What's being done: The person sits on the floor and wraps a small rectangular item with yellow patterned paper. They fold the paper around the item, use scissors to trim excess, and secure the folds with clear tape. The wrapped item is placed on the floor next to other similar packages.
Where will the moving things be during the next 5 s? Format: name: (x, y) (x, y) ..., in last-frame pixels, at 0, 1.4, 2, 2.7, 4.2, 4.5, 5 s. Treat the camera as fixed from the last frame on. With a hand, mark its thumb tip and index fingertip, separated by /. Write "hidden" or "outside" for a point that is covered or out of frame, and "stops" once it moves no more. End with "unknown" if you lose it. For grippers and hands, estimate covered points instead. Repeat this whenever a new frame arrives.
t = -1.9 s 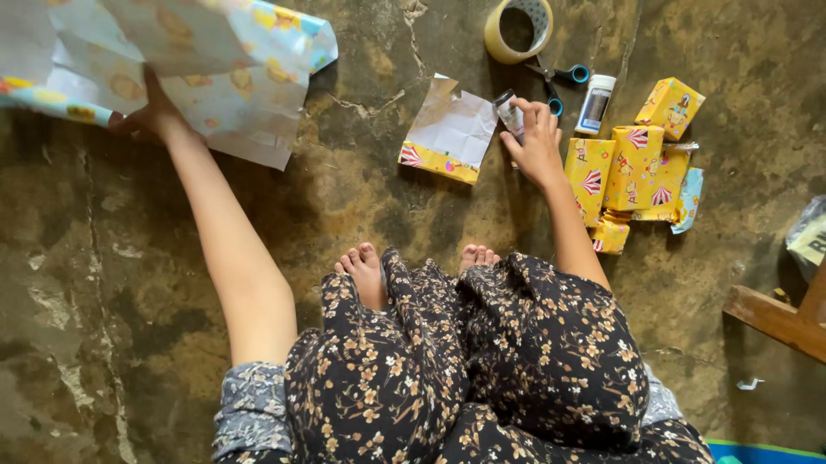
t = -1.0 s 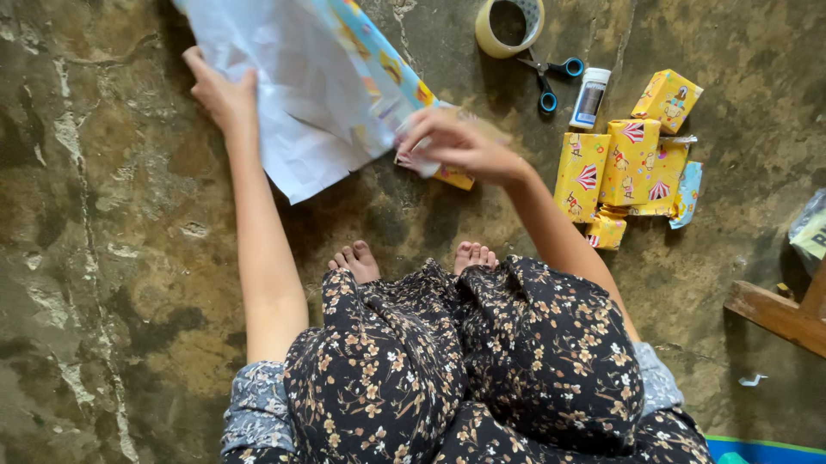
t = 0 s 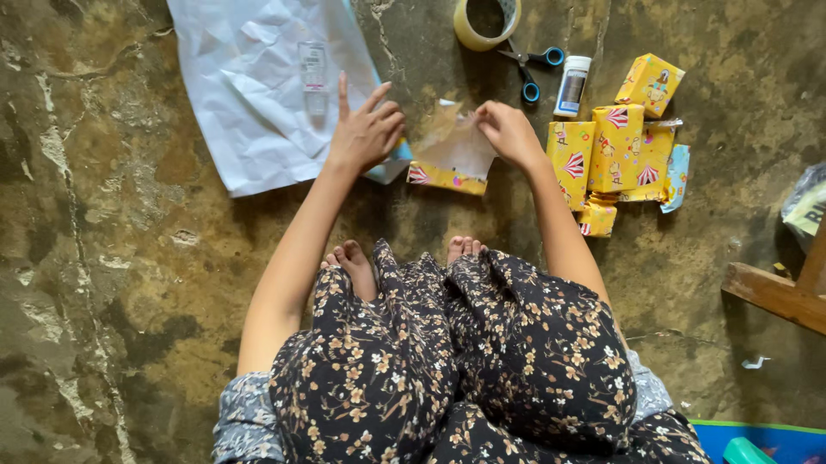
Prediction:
slim item in yellow patterned paper: (448, 170) (420, 141) (424, 135) (408, 161) (416, 159) (414, 159) (408, 151)
left hand: (399, 126)/(398, 119) (406, 164)/(416, 136) (401, 162)/(414, 142) (371, 156)/(379, 147) (417, 151)/(418, 134) (419, 154)/(418, 134) (410, 150)/(406, 130)
right hand: (480, 127)/(480, 117) (431, 163)/(430, 141) (438, 100)/(442, 93) (435, 178)/(424, 169) (435, 142)/(432, 135) (431, 139)/(429, 132) (429, 157)/(430, 148)

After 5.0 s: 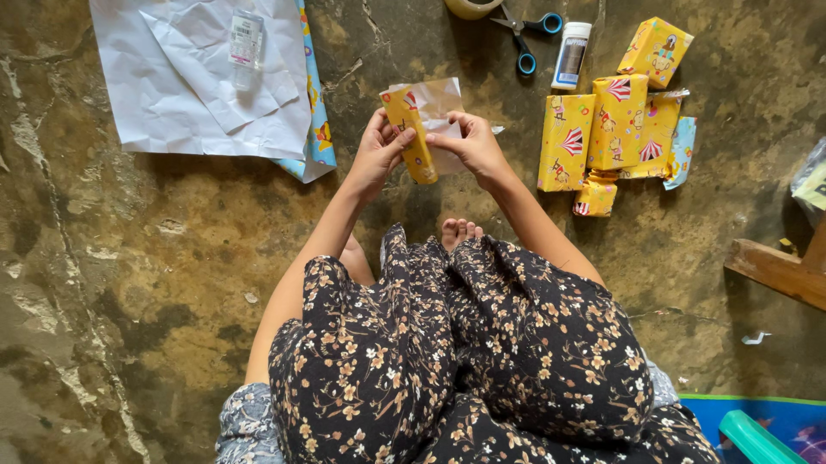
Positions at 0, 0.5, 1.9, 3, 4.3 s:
slim item in yellow patterned paper: (412, 134) (405, 125) (372, 99) (368, 89) (400, 109)
scissors with black and blue handles: (523, 34) (523, 34) (514, 60) (429, 162) (432, 151)
left hand: (410, 131)/(405, 110) (400, 131)/(404, 116) (369, 106)/(357, 89) (367, 99)/(351, 80) (403, 121)/(390, 95)
right hand: (430, 138)/(431, 129) (521, 70)/(526, 49) (515, 85)/(541, 41) (415, 182)/(432, 176) (416, 172)/(435, 160)

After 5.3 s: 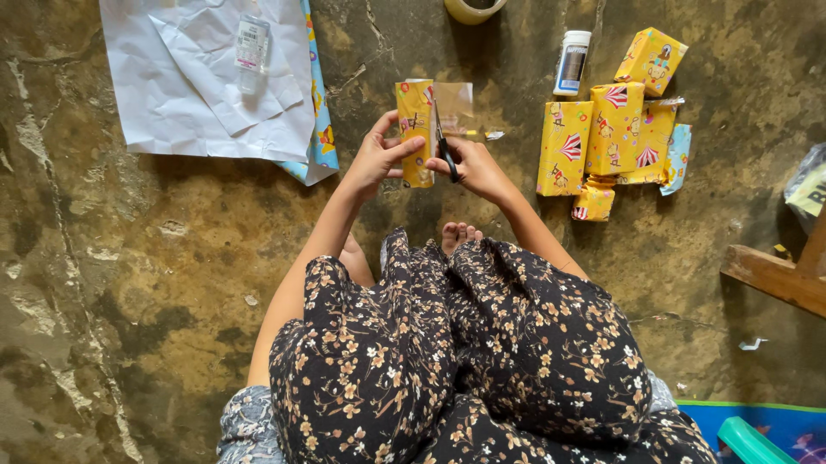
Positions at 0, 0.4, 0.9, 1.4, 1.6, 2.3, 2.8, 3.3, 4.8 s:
slim item in yellow patterned paper: (416, 133) (418, 136) (411, 139) (405, 143) (410, 158) (411, 144) (400, 116) (405, 107) (395, 119)
scissors with black and blue handles: (443, 142) (442, 139) (482, 120) (476, 159) stops
roll of clear tape: (475, 5) (475, 5) (475, 5) (475, 5) (475, 5) (475, 5) (475, 5) (475, 5) (429, 100)
white-backed paper offcut strip: (454, 111) (458, 108) (477, 162) stops
left hand: (419, 140)/(410, 115) (421, 143)/(415, 121) (411, 143)/(414, 129) (396, 135)/(426, 142) (407, 140)/(436, 159) (405, 139)/(402, 129) (390, 124)/(385, 121) (387, 126)/(392, 109) (413, 84)/(406, 70)
right hand: (426, 162)/(437, 154) (425, 154)/(431, 146) (468, 139)/(498, 117) (455, 137)/(457, 117) (432, 128)/(426, 121) (421, 134)/(420, 130) (410, 127)/(416, 119) (420, 129)/(418, 122) (441, 135)/(439, 115)

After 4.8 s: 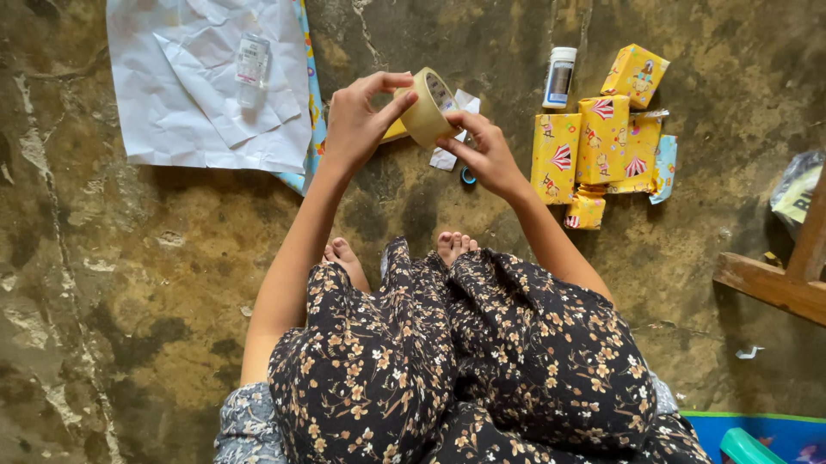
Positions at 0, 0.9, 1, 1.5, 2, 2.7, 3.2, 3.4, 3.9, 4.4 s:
scissors with black and blue handles: (467, 169) (467, 169) (467, 169) (467, 169) (476, 178) (508, 111) (486, 55) (484, 55) (494, 59) (519, 54)
roll of clear tape: (430, 108) (432, 117) (437, 86) (432, 80) stops
left hand: (414, 92)/(408, 80) (421, 66)/(416, 71) (423, 37)/(420, 34) (424, 88)/(437, 27) (423, 79)/(435, 5) (421, 83)/(441, 2) (426, 87)/(448, 10) (427, 88)/(449, 10) (428, 91)/(446, 14) (423, 96)/(433, 12)
right hand: (441, 142)/(439, 123) (440, 120)/(438, 111) (452, 111)/(452, 95) (470, 134)/(480, 122) (475, 188)/(491, 166) (515, 141)/(527, 92) (499, 86)/(493, 42) (494, 86)/(487, 42) (490, 82)/(491, 52) (508, 79)/(521, 25)

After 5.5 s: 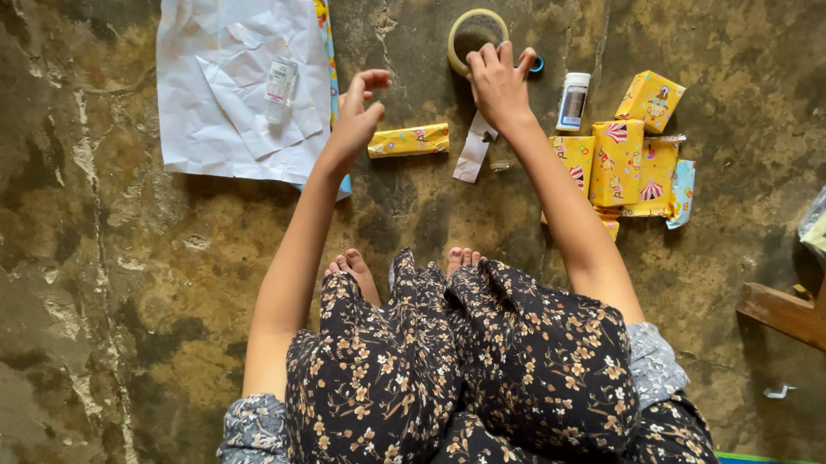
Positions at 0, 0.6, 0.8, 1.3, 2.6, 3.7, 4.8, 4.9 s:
small piece of clear tape: (394, 77) (434, 67) (428, 84) (416, 113) (409, 145) (400, 92) (422, 94) (416, 101)
left hand: (377, 109)/(386, 75) (397, 145)/(394, 119) (396, 153)/(400, 133) (395, 127)/(396, 120) (405, 156)/(397, 132) (405, 162)/(396, 139) (419, 161)/(415, 146) (421, 160)/(414, 147)
right hand: (470, 72)/(471, 57) (443, 107)/(451, 72) (434, 140)/(441, 89) (426, 148)/(427, 119) (424, 165)/(416, 150) (415, 142)/(412, 89) (428, 167)/(435, 97) (431, 170)/(430, 105)

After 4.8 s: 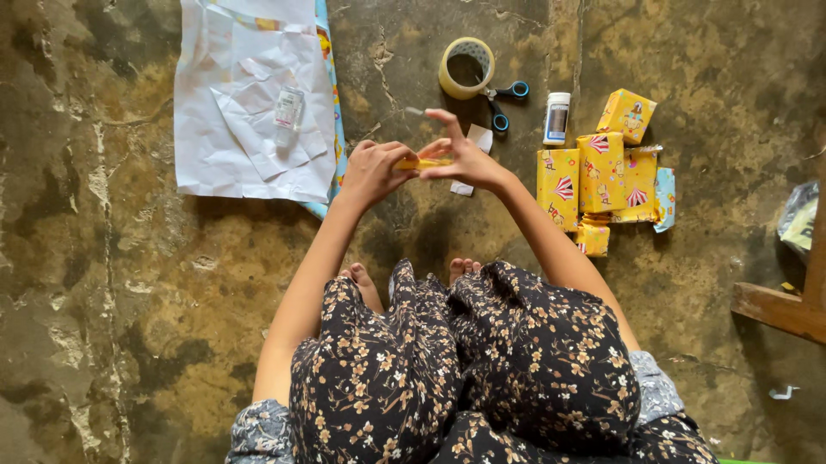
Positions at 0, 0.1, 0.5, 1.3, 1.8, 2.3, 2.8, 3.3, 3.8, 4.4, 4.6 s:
slim item in yellow patterned paper: (417, 164) (417, 162) (418, 165) (415, 162) (416, 160) (418, 151) (410, 113) (418, 114) (430, 130) (426, 134) (431, 130)
small piece of clear tape: (416, 112) (411, 119) (413, 119) (406, 120) (411, 113) (413, 109) (442, 109) (446, 118) (436, 130) hidden hidden
left hand: (416, 174)/(411, 160) (417, 173)/(410, 161) (421, 178)/(411, 166) (412, 173)/(407, 163) (413, 174)/(411, 160) (416, 164)/(410, 152) (400, 128)/(395, 118) (417, 124)/(412, 115) (424, 140)/(417, 128) (427, 144)/(421, 133) (422, 138)/(419, 129)
right hand: (424, 179)/(428, 114) (427, 182)/(423, 122) (428, 177)/(425, 119) (423, 178)/(420, 120) (426, 173)/(426, 112) (427, 167)/(428, 108) (458, 128)/(456, 106) (460, 113)/(463, 111) (443, 142)/(445, 125) (438, 145)/(439, 114) (448, 128)/(448, 104)

